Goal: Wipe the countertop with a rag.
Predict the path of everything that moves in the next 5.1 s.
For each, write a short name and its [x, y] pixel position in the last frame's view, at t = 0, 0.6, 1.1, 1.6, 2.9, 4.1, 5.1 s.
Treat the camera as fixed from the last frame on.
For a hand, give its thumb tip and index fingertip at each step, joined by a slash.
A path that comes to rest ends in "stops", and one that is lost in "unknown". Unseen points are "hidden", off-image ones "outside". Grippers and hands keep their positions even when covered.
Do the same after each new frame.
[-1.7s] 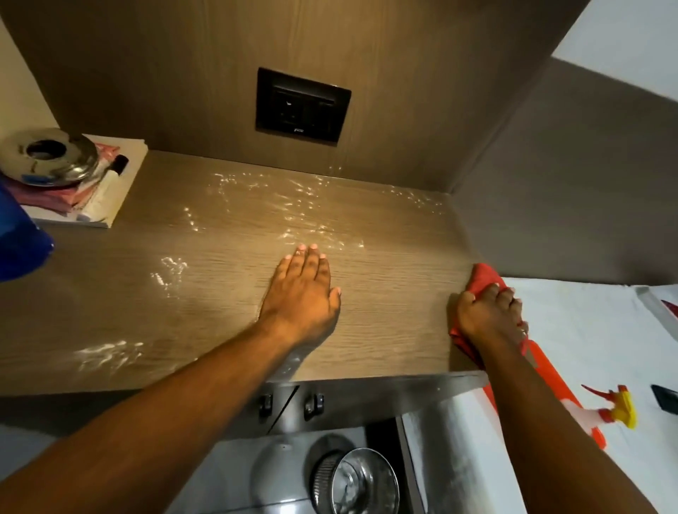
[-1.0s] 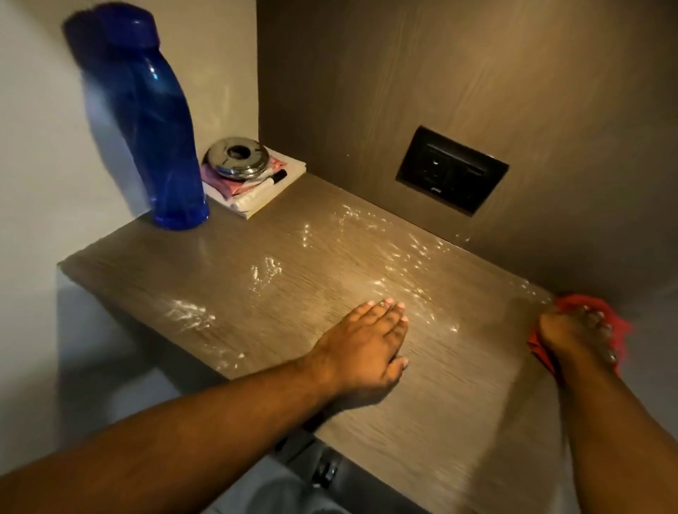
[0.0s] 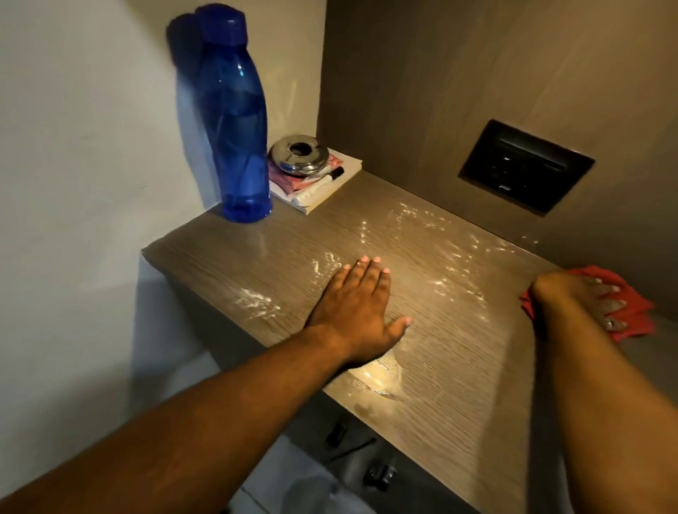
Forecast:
red cleaning rag: [593, 303] [503, 260] [446, 268] [530, 342] [250, 268] [193, 249] [264, 236]
left hand: [408, 314]/[386, 264] [406, 314]/[386, 264] [406, 314]/[385, 264] [407, 309]/[386, 264] [259, 282]/[271, 243] [213, 252]/[199, 219] [298, 236]/[299, 209]
right hand: [544, 277]/[586, 288] [479, 256]/[490, 238] [419, 265]/[428, 239] [487, 329]/[516, 309] [492, 367]/[507, 353] [378, 321]/[391, 291] [377, 318]/[391, 290]

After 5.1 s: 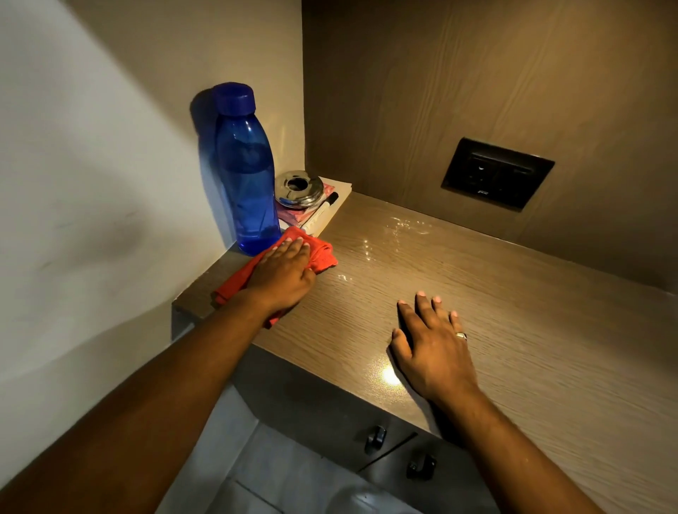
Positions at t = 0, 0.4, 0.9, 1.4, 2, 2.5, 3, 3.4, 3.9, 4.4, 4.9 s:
red cleaning rag: [282, 270] [322, 283] [350, 266] [366, 225] [395, 241] [407, 250] [395, 228] [382, 220] [493, 263] [499, 298] [548, 282]
left hand: [311, 265]/[307, 240] [361, 292]/[353, 260] [376, 265]/[376, 238] [390, 222]/[380, 201] [368, 234]/[374, 214] [344, 258]/[342, 236] [358, 265]/[352, 236] [358, 264]/[353, 235] [372, 276]/[365, 245] [373, 276]/[365, 246] [400, 285]/[385, 256]
right hand: [397, 328]/[403, 299] [396, 329]/[405, 300] [394, 321]/[418, 294] [436, 279]/[461, 274] [426, 257]/[445, 247] [381, 242]/[404, 220] [373, 225]/[387, 207] [363, 221]/[372, 201] [463, 249]/[497, 246] [482, 302]/[481, 265] [519, 268]/[530, 266]

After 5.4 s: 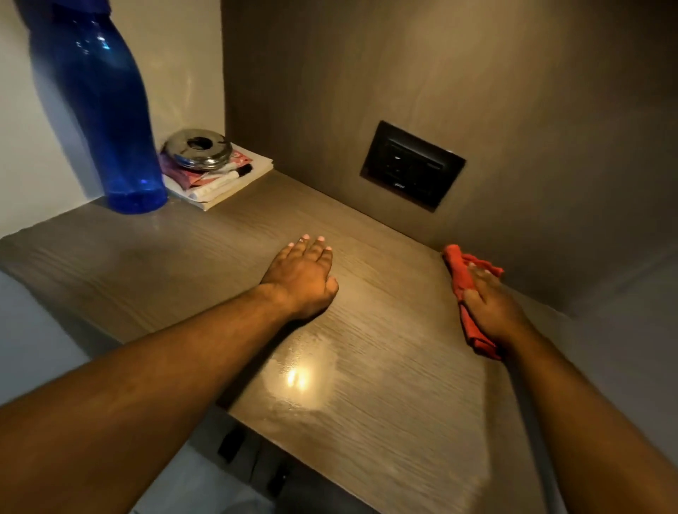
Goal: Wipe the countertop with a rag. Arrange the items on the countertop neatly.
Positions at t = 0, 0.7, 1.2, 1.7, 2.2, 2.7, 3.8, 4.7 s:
red cleaning rag: [472, 297] [467, 354] [465, 384] outside outside outside hidden hidden
blue water bottle: [109, 106] [109, 106] [109, 106] [109, 106] [109, 106] [109, 106] [109, 106] [102, 89]
left hand: [336, 273]/[329, 242] [364, 294]/[359, 288] [473, 384]/[466, 386] outside outside outside [83, 212]/[84, 186] [117, 148]/[86, 120]
right hand: [465, 288]/[465, 263] [432, 328]/[445, 311] [492, 380]/[480, 401] outside outside outside [248, 213]/[326, 192] [36, 73]/[120, 57]

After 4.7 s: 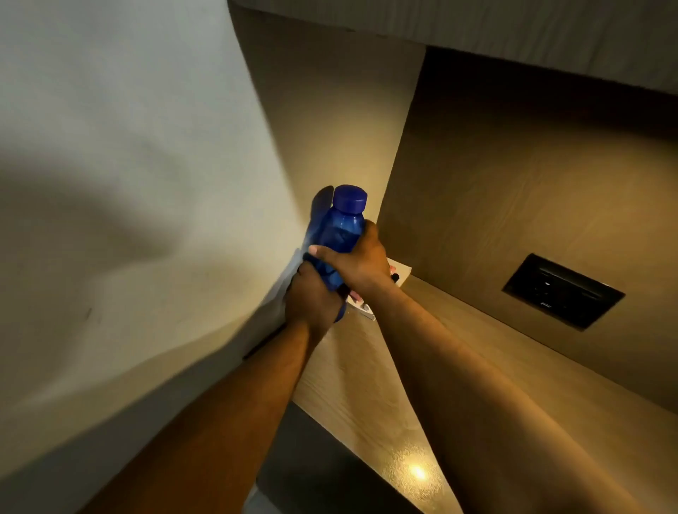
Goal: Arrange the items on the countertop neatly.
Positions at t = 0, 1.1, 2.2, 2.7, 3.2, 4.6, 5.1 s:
blue water bottle: [336, 246] outside outside stops
round steel ashtray: [370, 268] [370, 268] [370, 268] [367, 263] [414, 282] [438, 325] [438, 325]
pink wet wipes pack: [367, 285] [367, 285] [367, 285] [367, 285] [367, 285] [368, 270] [374, 273]
left hand: [338, 285]/[315, 263] outside [376, 266]/[373, 261] unknown
right hand: [312, 247]/[350, 224] outside [424, 267]/[433, 278] [374, 272]/[375, 277] [429, 283]/[426, 284] [368, 295]/[375, 300] [386, 294]/[388, 302]

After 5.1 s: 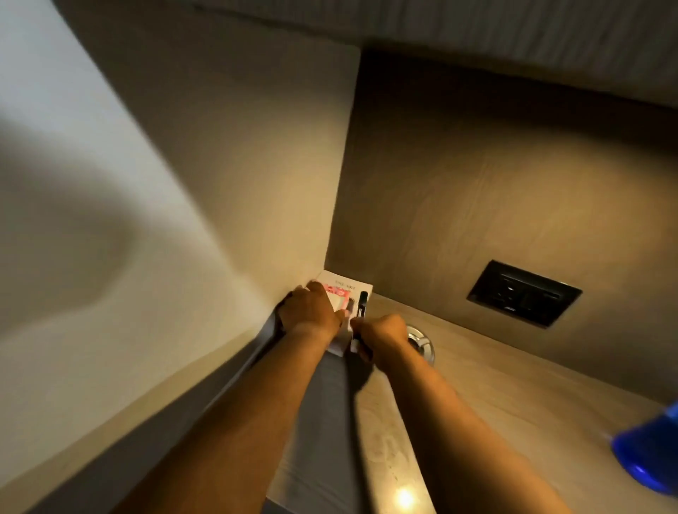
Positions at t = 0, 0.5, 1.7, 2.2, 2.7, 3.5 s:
pink wet wipes pack: [333, 301] [440, 335] [543, 405] [524, 399] stops
black and white marker: [359, 319] [552, 452] outside outside stops
white paperback book: [341, 312] [341, 312] [341, 312] [341, 312] [325, 338] [463, 474]
left hand: [345, 311]/[312, 288] [456, 360]/[409, 319] [527, 409]/[516, 344] [321, 323]/[315, 300] [296, 346]/[287, 337] [423, 462]/[425, 479]
right hand: [349, 325]/[353, 334] [536, 452]/[544, 476] outside [364, 348]/[363, 358] [333, 359]/[341, 360] outside

